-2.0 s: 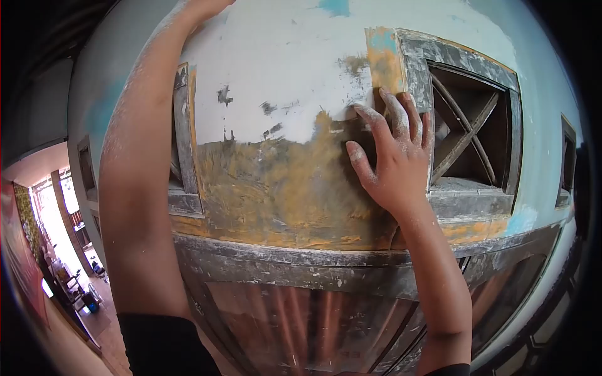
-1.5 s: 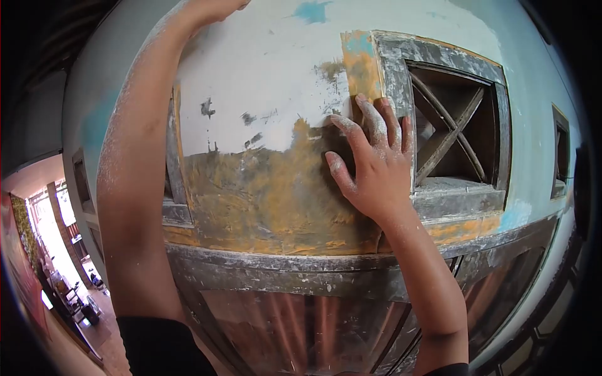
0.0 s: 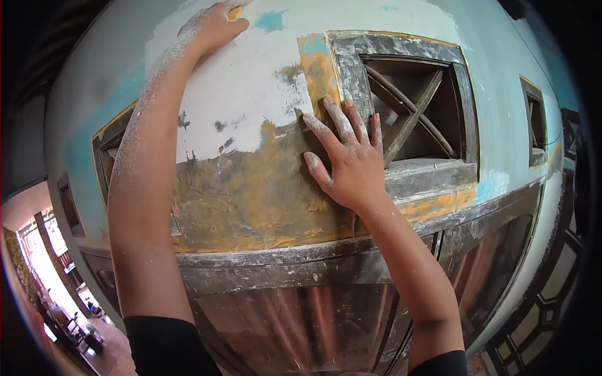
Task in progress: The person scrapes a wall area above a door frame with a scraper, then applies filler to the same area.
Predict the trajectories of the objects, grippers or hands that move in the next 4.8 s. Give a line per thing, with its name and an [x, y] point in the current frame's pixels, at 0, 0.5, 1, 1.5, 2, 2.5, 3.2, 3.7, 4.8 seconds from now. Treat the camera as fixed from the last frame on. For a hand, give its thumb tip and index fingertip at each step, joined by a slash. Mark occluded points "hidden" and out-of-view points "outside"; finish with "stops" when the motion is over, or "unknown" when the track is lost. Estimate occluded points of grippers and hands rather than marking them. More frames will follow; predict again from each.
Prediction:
metal scraper with yellow handle: [237, 8] [257, 11] [276, 12] [282, 11] [179, 93] [184, 50] hidden hidden hidden
left hand: [235, 24]/[222, 6] [256, 29]/[242, 8] [272, 37]/[261, 12] [281, 28]/[268, 8] [184, 124]/[177, 92] [190, 61]/[178, 46] [217, 70]/[198, 65] [208, 48]/[190, 45] [176, 62]/[165, 55]

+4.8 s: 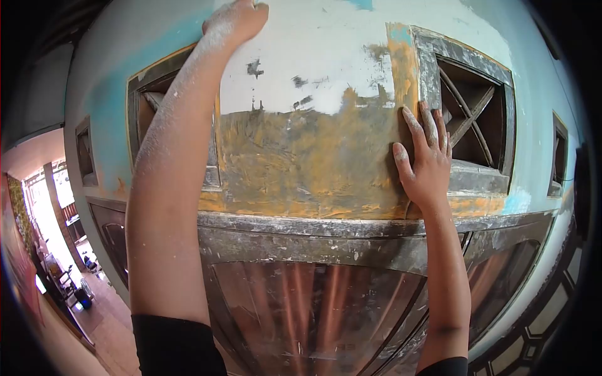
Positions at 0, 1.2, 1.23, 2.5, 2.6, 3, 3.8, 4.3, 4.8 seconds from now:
metal scraper with yellow handle: hidden [225, 102] [227, 110] [241, 188] [242, 189] [271, 205] [368, 192] [347, 153] [339, 162]
left hand: [256, 11]/[239, 4] [226, 134]/[222, 99] [228, 146]/[224, 110] [252, 224]/[238, 188] [254, 225]/[238, 189] [278, 244]/[269, 208] [243, 195]/[229, 164] [253, 182]/[239, 147] [265, 181]/[258, 144]

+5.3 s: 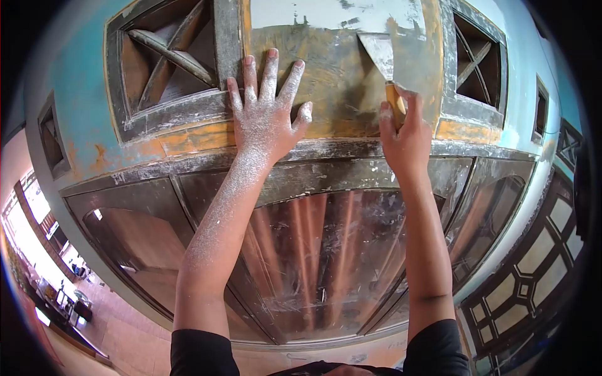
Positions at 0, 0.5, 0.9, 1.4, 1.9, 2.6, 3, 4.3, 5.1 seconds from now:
metal scraper with yellow handle: [387, 74] [388, 82] [420, 75] [432, 54] [428, 62] [412, 62] [401, 49] [429, 54] [429, 71]
left hand: [303, 104]/[300, 62] [301, 104]/[300, 61] [328, 52]/[320, 10] [359, 49]/[358, 10] [353, 57]/[355, 19] [350, 64]/[351, 25] [325, 71]/[341, 34] [308, 70]/[315, 31] unknown
right hand: [385, 108]/[398, 92] [384, 113]/[398, 99] [414, 104]/[426, 93] [430, 81]/[440, 70] [425, 90]/[436, 78] [413, 102]/[422, 77] [400, 86]/[411, 64] [427, 83]/[438, 68] [427, 102]/[437, 86]

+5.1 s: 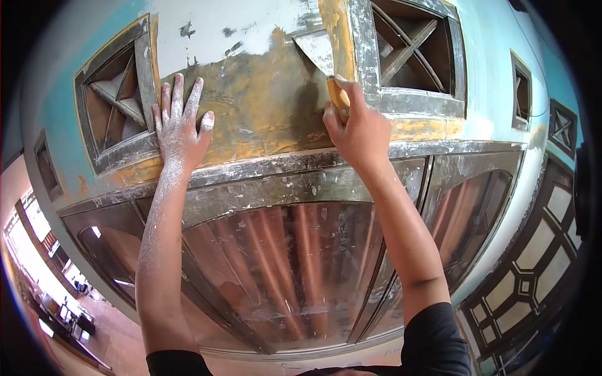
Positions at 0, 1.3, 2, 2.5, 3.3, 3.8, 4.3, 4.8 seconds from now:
metal scraper with yellow handle: [327, 70] [269, 19] [252, 1] outside [180, 70] [156, 60] [171, 67] [177, 66]
right hand: [329, 107]/[341, 85] [275, 49]/[288, 32] [255, 26]/[268, 7] [255, 9]/outside [199, 107]/[198, 77] [262, 84]/[266, 45] [270, 87]/[276, 55] [273, 88]/[279, 57]

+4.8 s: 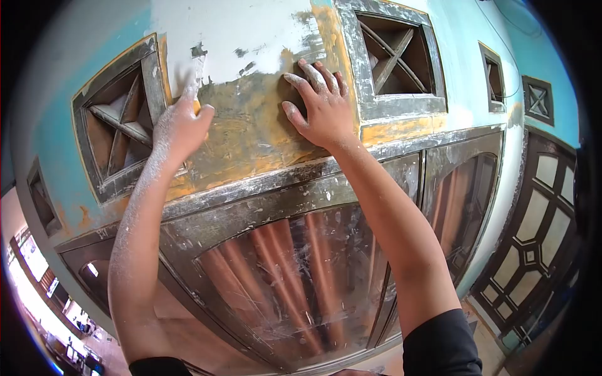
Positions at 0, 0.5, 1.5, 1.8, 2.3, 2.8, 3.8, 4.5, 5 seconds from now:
metal scraper with yellow handle: [193, 85] [182, 78] [186, 85] [191, 87] [197, 80] [295, 137] [430, 30] [420, 10] [420, 3]
left hand: [205, 102]/[194, 69] [189, 97]/[177, 79] [200, 100]/[187, 65] [203, 101]/[189, 66] [209, 95]/[199, 56] [294, 175]/[275, 123] [328, 108]/[336, 71] [325, 111]/[335, 71] [325, 112]/[333, 72]

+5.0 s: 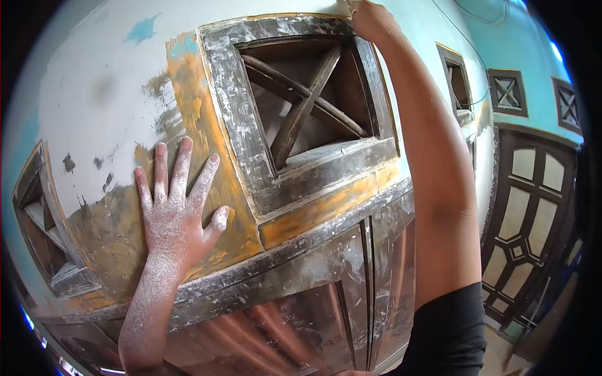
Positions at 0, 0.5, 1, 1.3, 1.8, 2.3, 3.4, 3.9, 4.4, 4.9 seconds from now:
metal scraper with yellow handle: [350, 6] [352, 13] [346, 9] [344, 10] outside [320, 8] outside [299, 4] [306, 2] [312, 1]
right hand: [350, 10]/[350, 10] [360, 16]/[353, 10] [352, 15]/[352, 16] [351, 16]/[347, 10] outside/[344, 2] [332, 13]/[322, 4] outside [308, 9]/[305, 6] outside [319, 5]/outside

